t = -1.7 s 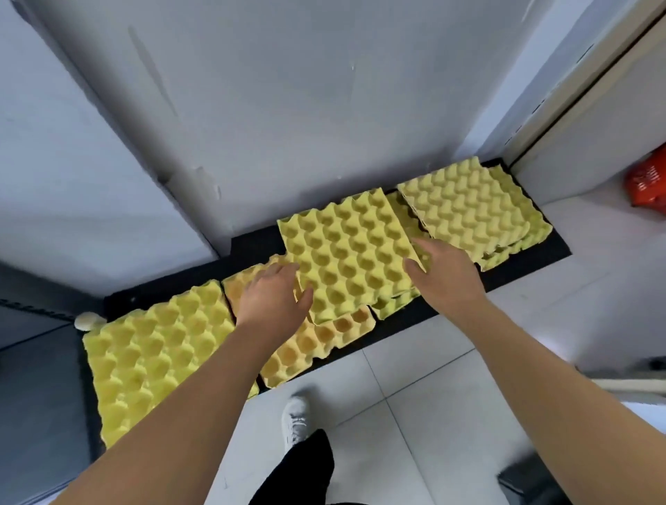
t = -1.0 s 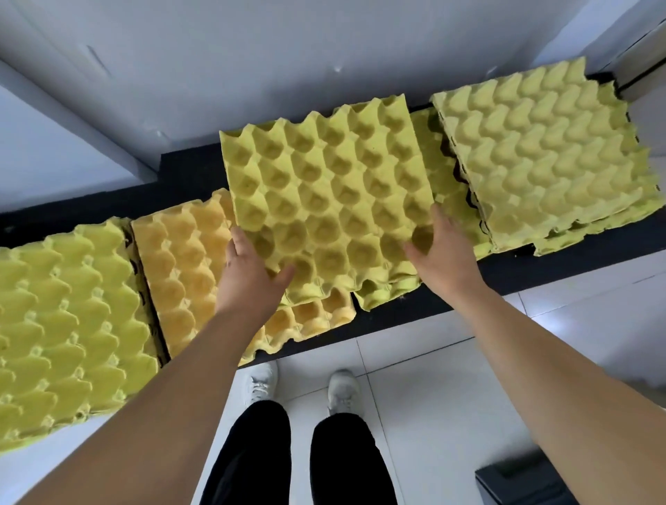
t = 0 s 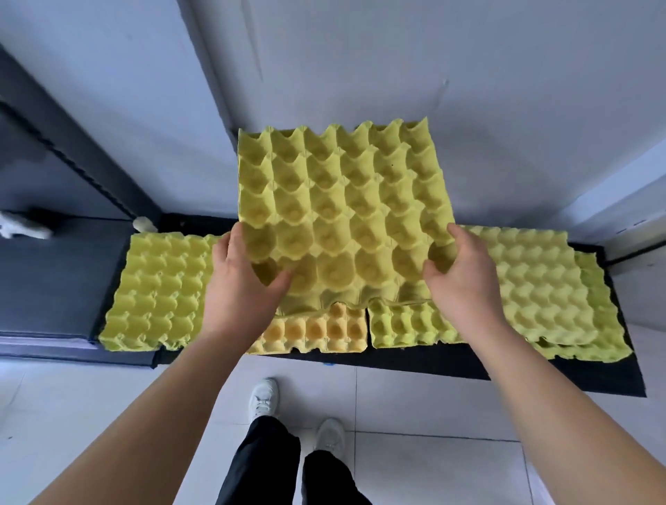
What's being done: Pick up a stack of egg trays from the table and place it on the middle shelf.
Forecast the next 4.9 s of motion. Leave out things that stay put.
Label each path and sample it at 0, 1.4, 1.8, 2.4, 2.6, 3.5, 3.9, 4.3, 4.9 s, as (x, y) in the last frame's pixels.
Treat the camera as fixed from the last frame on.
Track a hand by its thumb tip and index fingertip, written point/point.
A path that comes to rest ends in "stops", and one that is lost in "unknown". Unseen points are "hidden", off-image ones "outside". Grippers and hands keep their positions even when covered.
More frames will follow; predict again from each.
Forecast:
yellow egg tray stack: (343, 216) hidden hidden outside outside outside outside outside hidden

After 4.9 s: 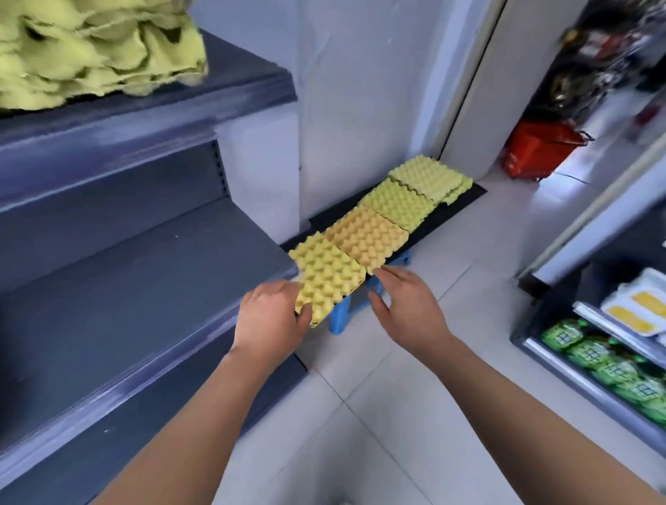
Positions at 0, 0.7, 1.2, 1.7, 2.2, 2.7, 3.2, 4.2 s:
yellow egg tray stack: (324, 272) (324, 272) (324, 272) (324, 272) (320, 257) (321, 254) (321, 253) (328, 233)
left hand: (303, 310)/(294, 305) (355, 224)/(346, 218) (324, 261)/(310, 261) (314, 290)/(291, 292) (311, 291)/(287, 286) (310, 288)/(285, 287) (307, 285)/(286, 285) (307, 264)/(292, 269)
right hand: (374, 293)/(376, 277) (390, 218)/(388, 210) (358, 239)/(354, 235) (346, 263)/(344, 254) (344, 261)/(344, 250) (345, 262)/(343, 247) (347, 258)/(344, 245) (343, 232)/(340, 222)

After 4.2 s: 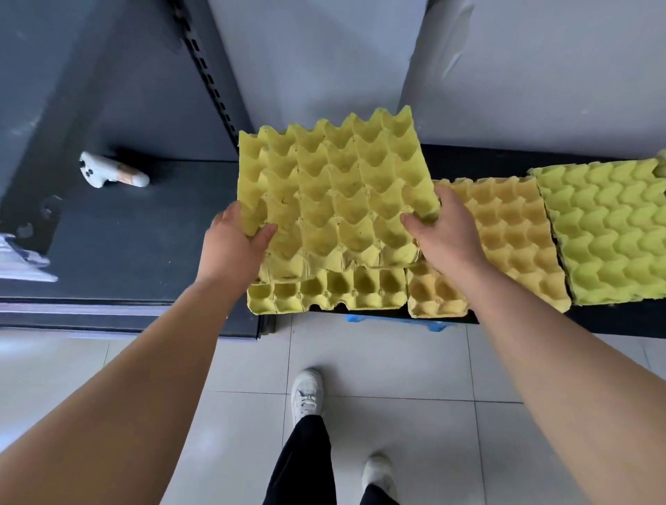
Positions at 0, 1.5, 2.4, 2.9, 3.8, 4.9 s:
yellow egg tray stack: (335, 193) hidden outside outside outside hidden

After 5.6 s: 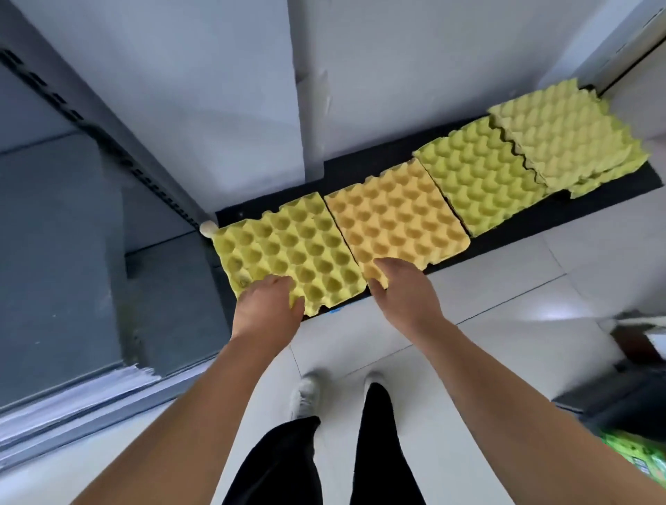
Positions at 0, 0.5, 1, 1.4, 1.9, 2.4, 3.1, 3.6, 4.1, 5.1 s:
yellow egg tray stack: (288, 255) (288, 255) (288, 255) (285, 267) (305, 282) (376, 328) hidden hidden hidden hidden
left hand: (300, 291)/(291, 277) (284, 311)/(256, 300) (279, 315)/(248, 296) (273, 319)/(241, 293) (292, 343)/(245, 316) (366, 476)/(237, 433) unknown
right hand: (373, 274)/(376, 257) (341, 275)/(343, 255) (334, 280)/(343, 262) (334, 286)/(340, 267) (371, 286)/(363, 269) (514, 306)/(497, 256) unknown

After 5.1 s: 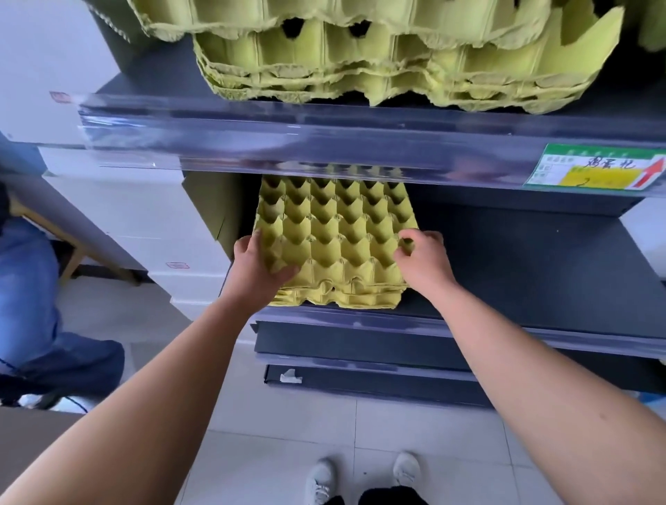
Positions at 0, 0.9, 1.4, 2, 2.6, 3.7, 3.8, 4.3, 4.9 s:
yellow egg tray stack: (333, 229) (352, 225) stops
left hand: (300, 267)/(266, 231) (635, 359)/(614, 344) outside outside outside outside outside outside outside
right hand: (399, 248)/(398, 234) outside outside outside outside outside outside outside outside

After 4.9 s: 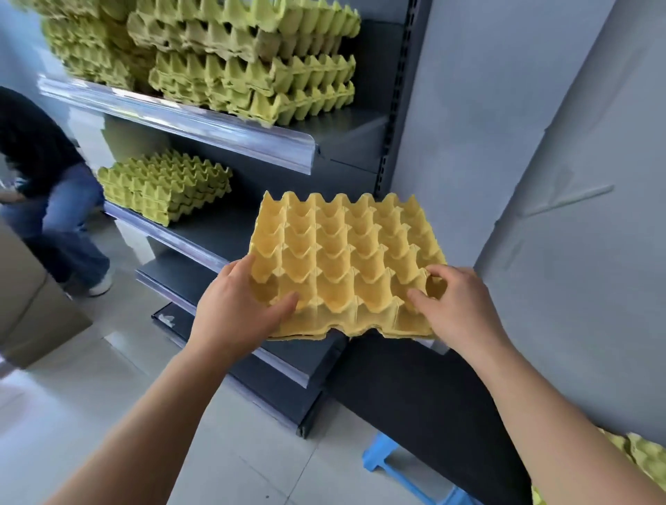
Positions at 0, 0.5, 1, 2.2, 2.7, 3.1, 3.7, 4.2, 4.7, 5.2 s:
orange egg tray stack: (343, 264) (116, 211) (116, 177) (141, 157) (138, 155) (127, 151) hidden hidden hidden hidden
left hand: (299, 290)/(266, 251) (62, 231)/(43, 210) (77, 195)/(66, 176) (121, 163)/(127, 153) (122, 166)/(123, 150) (135, 183)/(144, 178) (247, 291)/(253, 296) (453, 368)/(458, 362) (662, 448)/(660, 436) outside
right hand: (408, 287)/(424, 262) (176, 227)/(201, 208) (160, 192)/(179, 181) (163, 174)/(185, 171) (159, 175)/(184, 171) (163, 195)/(179, 190) (273, 345)/(295, 345) (516, 448)/(530, 459) outside outside

